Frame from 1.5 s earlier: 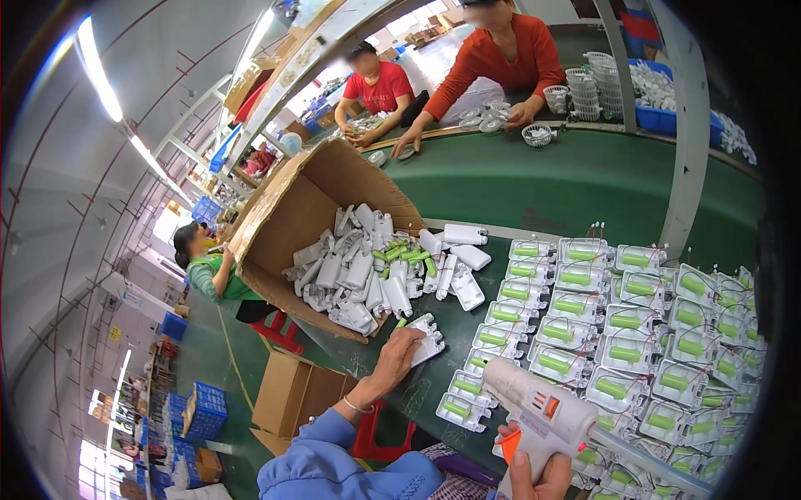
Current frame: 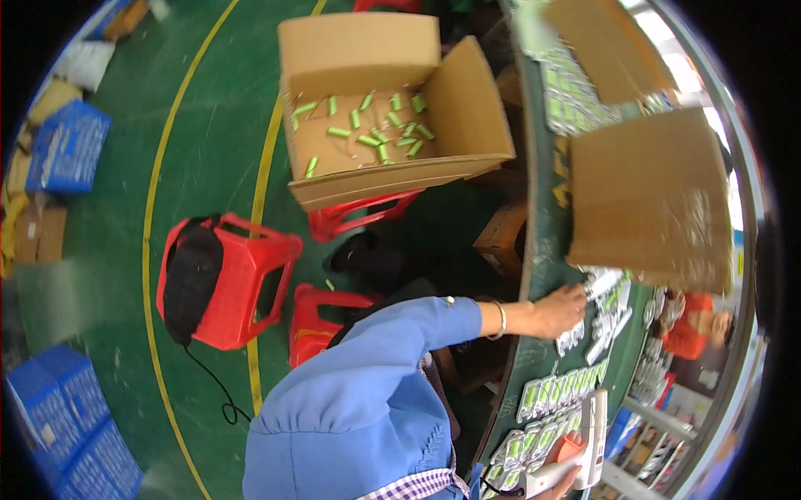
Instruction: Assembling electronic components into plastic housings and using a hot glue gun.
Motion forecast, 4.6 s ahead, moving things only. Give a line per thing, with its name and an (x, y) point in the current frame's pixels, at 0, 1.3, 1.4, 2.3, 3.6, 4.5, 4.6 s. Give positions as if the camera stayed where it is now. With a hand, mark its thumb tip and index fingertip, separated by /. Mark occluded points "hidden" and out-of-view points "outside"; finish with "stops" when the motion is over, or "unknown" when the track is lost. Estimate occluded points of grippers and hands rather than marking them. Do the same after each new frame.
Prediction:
white hot glue gun: (583, 452) (563, 477) (553, 479) (564, 444) (576, 397) (575, 414) (575, 413)
green battery with wires: hidden (582, 301) (589, 300) (595, 311) (576, 313) (583, 346) (580, 346)
left hand: (563, 325)/(569, 316) (560, 342)/(570, 332) (553, 333)/(561, 326) (553, 314)/(561, 314) (554, 302)/(558, 292) (563, 332)/(567, 325) (561, 332)/(566, 325)
right hand: (575, 459)/(575, 451) (563, 492)/(566, 476) (549, 493)/(565, 462) (551, 455)/(558, 442) (567, 404)/(568, 394) (568, 420)/(565, 412) (568, 421)/(566, 413)

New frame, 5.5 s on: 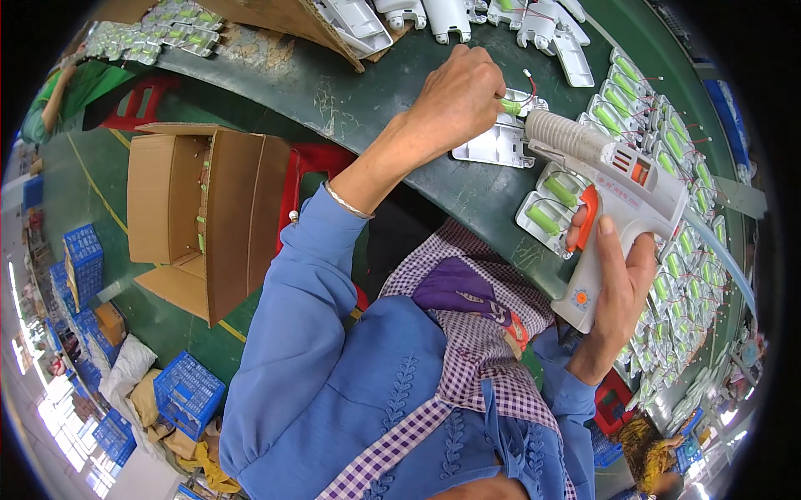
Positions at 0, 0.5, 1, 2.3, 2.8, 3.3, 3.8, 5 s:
white hot glue gun: (619, 187) (627, 207) (620, 219) (607, 233) (607, 222) (600, 236) (620, 253) (692, 401)
white plastic housing: (493, 146) (493, 146) (493, 146) (493, 146) (493, 146) (493, 146) (509, 151) hidden
green battery with wires: hidden hidden outside (502, 141) (501, 145) (497, 144) (482, 141) hidden
left hand: (498, 103)/(494, 90) outside outside (493, 139)/(496, 123) (490, 143)/(492, 128) (485, 138)/(490, 124) (479, 123)/(480, 113) (699, 201)/(702, 197)
right hand: (609, 216)/(607, 203) (615, 246)/(616, 212) (608, 261)/(608, 218) (595, 269)/(596, 239) (596, 260)/(597, 231) (587, 272)/(588, 245) (608, 301)/(611, 257) (671, 429)/(685, 391)

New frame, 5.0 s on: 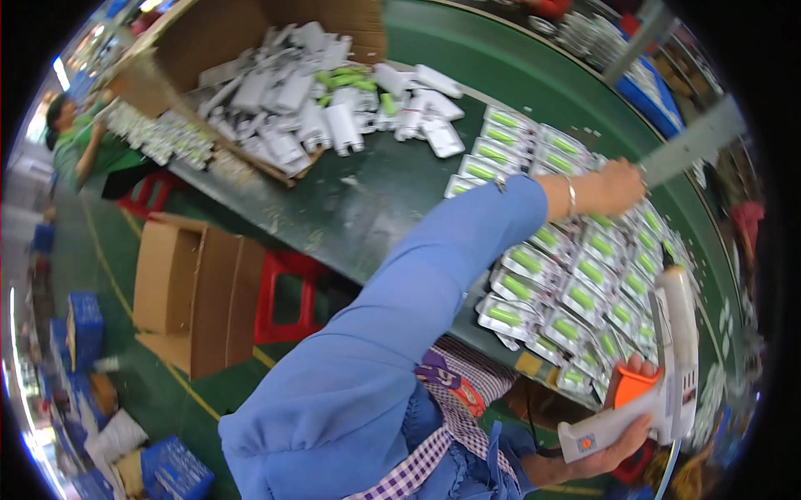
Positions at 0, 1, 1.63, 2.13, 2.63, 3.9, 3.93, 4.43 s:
white hot glue gun: (670, 375) (603, 295) (585, 281) (603, 264) (560, 260) (575, 285) (574, 283) (575, 278)
white plastic housing: hidden (372, 185) (372, 205) (361, 230) stops
white plastic housing: hidden (385, 149) (385, 149) (412, 176) (382, 196) stops
white plastic housing: (441, 136) (441, 136) (441, 136) (441, 136) (441, 136) (424, 165) stops
left hand: (615, 194)/(619, 188) (379, 172)/(387, 153) (392, 196)/(389, 187) (413, 207)/(404, 186) (372, 182)/(388, 167) (416, 149)/(422, 148) (418, 147)/(426, 147) (370, 116)/(377, 113)
right hand: (652, 417)/(657, 372) (595, 346)/(598, 308) (581, 331)/(590, 289) (597, 331)/(601, 305) (550, 311)/(553, 271) (563, 339)/(582, 299) (563, 338)/(583, 298) (565, 333)/(573, 294)

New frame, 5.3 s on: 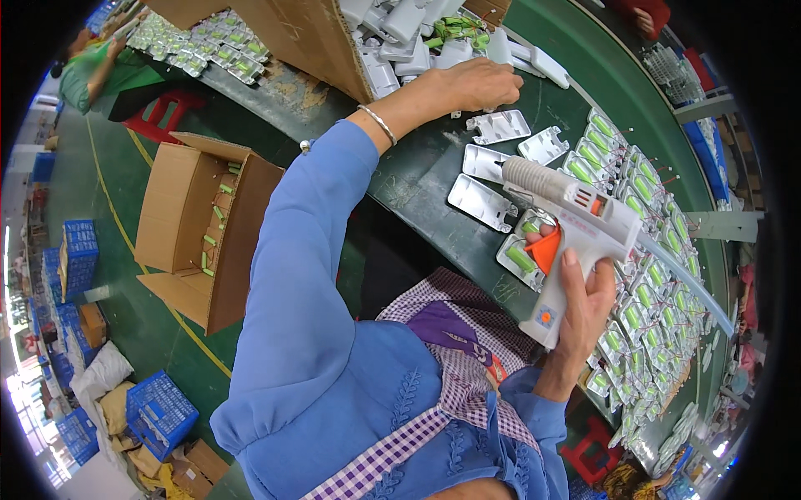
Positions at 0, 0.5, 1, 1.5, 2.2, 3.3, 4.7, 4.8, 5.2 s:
white hot glue gun: (582, 219) (560, 205) (579, 218) (581, 227) (588, 227) (587, 234) (551, 243) (551, 244) (573, 259)
green battery with wires: (509, 76) (515, 70) (433, 160) (449, 151) (494, 166) stops
left hand: (491, 95)/(499, 95) (505, 50)/(493, 45) (430, 159)/(429, 146) (449, 160)/(441, 145) (485, 166)/(486, 154) (481, 96)/(477, 86) (445, 158)/(433, 131) (437, 162)/(420, 121) (407, 152)/(398, 138)
right hand: (569, 250)/(576, 224) (547, 235)/(550, 215) (567, 246)/(567, 231) (574, 254)/(574, 236) (579, 256)/(583, 237) (576, 268)/(579, 246) (543, 279)/(546, 251) (540, 279)/(543, 254) (561, 293)/(565, 269)

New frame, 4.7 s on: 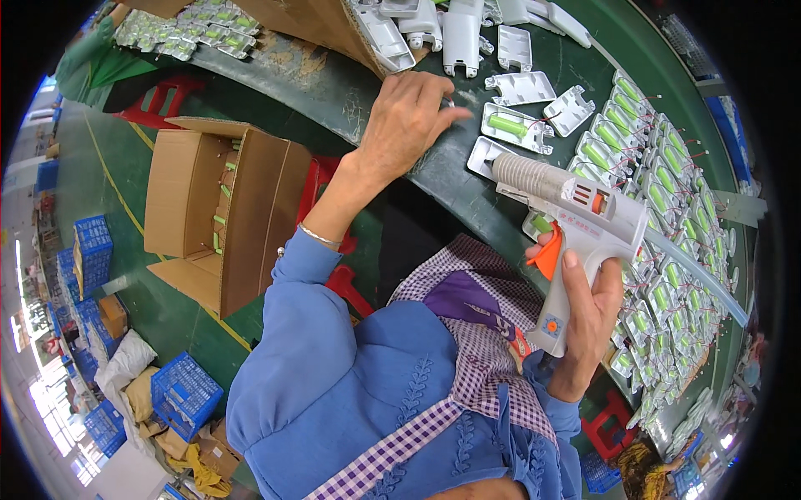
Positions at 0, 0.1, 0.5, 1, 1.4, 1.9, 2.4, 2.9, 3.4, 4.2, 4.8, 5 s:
white hot glue gun: (582, 212) (582, 214) (605, 231) (610, 244) (608, 249) (604, 237) (603, 248) (616, 269) (704, 395) (690, 369) (693, 329) (693, 339)
white plastic housing: (488, 159) (488, 159) (488, 159) (488, 159) (488, 159) (488, 159) (488, 159) (536, 165) (691, 274) hidden hidden hidden
white plastic housing: (516, 129) (516, 129) (516, 129) (516, 129) (516, 129) (516, 129) (516, 129) (526, 126) (682, 226) hidden hidden hidden
green battery with wires: (507, 125) (507, 125) (507, 125) (507, 125) (507, 125) (507, 125) (507, 125) (507, 122) (669, 209) hidden hidden hidden
green battery with wires: hidden (425, 104) (414, 109) (513, 151) (512, 166) (508, 168) (508, 165) (484, 153) (635, 215) hidden hidden hidden
left hand: (461, 118)/(447, 88) (453, 122)/(431, 78) (419, 112)/(408, 97) (505, 150)/(500, 135) (504, 166)/(503, 149) (498, 162)/(503, 151) (497, 160)/(499, 147) (480, 135)/(480, 132) (642, 196)/(639, 187) (620, 133)/(627, 131) (489, 52)/(499, 53) (499, 55)/(514, 55)
right hand: (574, 253)/(576, 221) (570, 252)/(572, 224) (593, 268)/(596, 241) (596, 281)/(599, 253) (596, 288)/(601, 259) (588, 271)/(594, 244) (583, 288)/(587, 261) (596, 307)/(600, 271) (679, 430)/(697, 381) (654, 407)/(667, 389) (668, 367)/(682, 330) (667, 370)/(683, 334)

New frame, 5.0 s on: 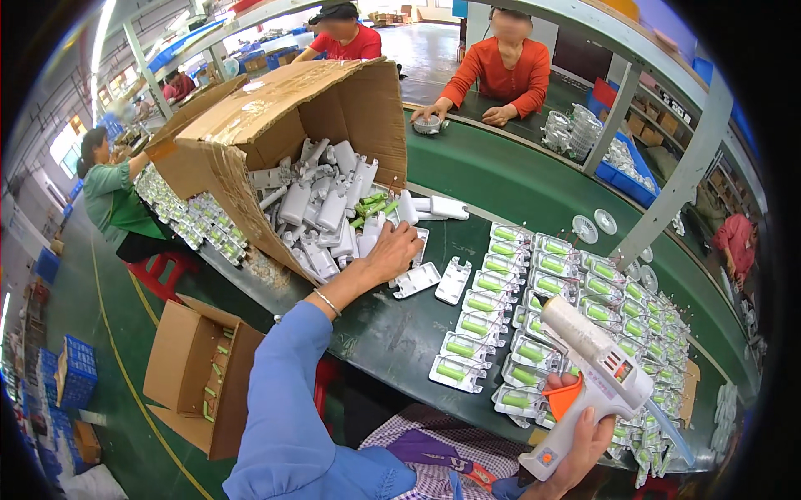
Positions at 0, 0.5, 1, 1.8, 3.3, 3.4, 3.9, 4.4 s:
white hot glue gun: (606, 369) (608, 372) (586, 365) (580, 361) (468, 311) (468, 312) (460, 308) (472, 310)
white plastic housing: (418, 245) (408, 283) (410, 316) (416, 320) stops
green battery with wires: hidden hidden hidden hidden (357, 339) (357, 341) (359, 331) (361, 312)
left hand: (403, 252)/(414, 247) (396, 280)/(403, 279) (404, 302)/(401, 297) (363, 163)/(359, 165) (351, 349)/(357, 326) (347, 342)/(357, 328) (345, 331)/(349, 321) (359, 319)/(354, 312)
right hand: (589, 406)/(599, 373) (597, 415)/(602, 390) (581, 411)/(585, 384) (578, 400)/(581, 373) (461, 334)/(469, 315) (462, 337)/(470, 319) (454, 332)/(462, 314) (466, 331)/(470, 319)

